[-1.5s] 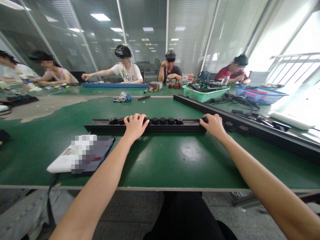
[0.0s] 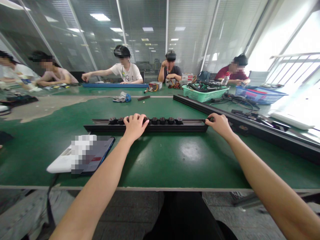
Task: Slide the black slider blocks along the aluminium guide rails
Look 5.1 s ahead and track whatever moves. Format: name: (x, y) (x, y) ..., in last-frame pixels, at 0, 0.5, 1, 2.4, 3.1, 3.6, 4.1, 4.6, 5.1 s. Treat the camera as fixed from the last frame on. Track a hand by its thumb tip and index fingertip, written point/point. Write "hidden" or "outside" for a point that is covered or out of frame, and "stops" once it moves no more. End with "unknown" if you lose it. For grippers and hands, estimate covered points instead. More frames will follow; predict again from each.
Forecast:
black slider block: (211, 120) (212, 119) (218, 118) (218, 124) stops
right hand: (206, 120)/(207, 119) (207, 121)/(208, 119) (212, 118)/(214, 118) (176, 118)/(177, 119) (176, 120)/(179, 119) (177, 120)/(179, 119) (178, 120)/(180, 119) (179, 120)/(183, 120) (180, 119)/(183, 120)

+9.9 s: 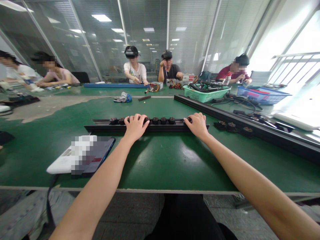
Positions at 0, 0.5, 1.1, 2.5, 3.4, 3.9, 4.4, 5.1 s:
right hand: (185, 118)/(187, 121) (186, 118)/(188, 121) (185, 120)/(189, 120) (187, 119)/(190, 121) (189, 119)/(191, 121) (189, 120)/(192, 121) (190, 120)/(193, 121) (191, 120)/(194, 120)

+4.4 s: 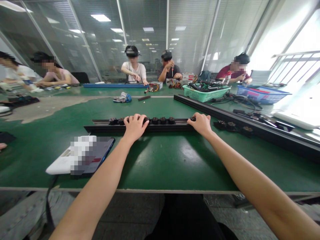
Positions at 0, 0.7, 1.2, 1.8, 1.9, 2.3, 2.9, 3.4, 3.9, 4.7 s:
black slider block: (194, 119) (195, 119) (196, 119) (196, 119) (196, 119) (196, 119) (197, 119) (198, 119) stops
right hand: (189, 119)/(193, 120) (191, 120)/(194, 119) (191, 120)/(196, 120) (191, 120)/(197, 120) (191, 120)/(197, 120) (191, 120)/(197, 120) (192, 120)/(199, 120) (193, 120)/(200, 120) (194, 120)/(201, 119) (196, 120)/(203, 119)

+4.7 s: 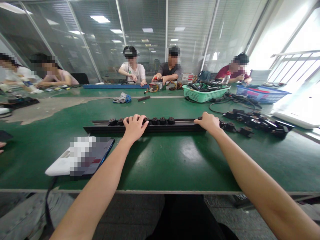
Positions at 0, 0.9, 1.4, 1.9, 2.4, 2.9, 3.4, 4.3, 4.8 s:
black slider block: (200, 119) (201, 119) (203, 118) (204, 119) (205, 119) (211, 120) (215, 124) (212, 126) (212, 126)
right hand: (196, 120)/(202, 119) (196, 120)/(202, 119) (198, 120)/(204, 119) (199, 120)/(206, 119) (200, 120)/(207, 119) (205, 121)/(212, 121) (209, 122)/(216, 121) (177, 120)/(179, 119) (169, 122)/(173, 121)

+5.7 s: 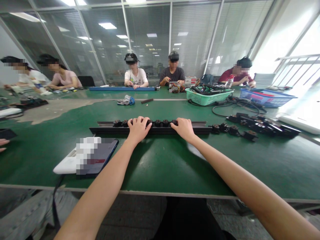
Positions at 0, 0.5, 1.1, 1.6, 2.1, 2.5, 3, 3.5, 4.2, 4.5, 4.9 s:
black slider block: (175, 123) (177, 123) (177, 123) (178, 123) (179, 123) (179, 122) (180, 122) stops
right hand: (172, 123)/(176, 126) (174, 123)/(178, 126) (174, 123)/(179, 125) (175, 123)/(179, 125) (176, 123)/(180, 125) (176, 124)/(178, 122) (177, 123)/(179, 123) stops

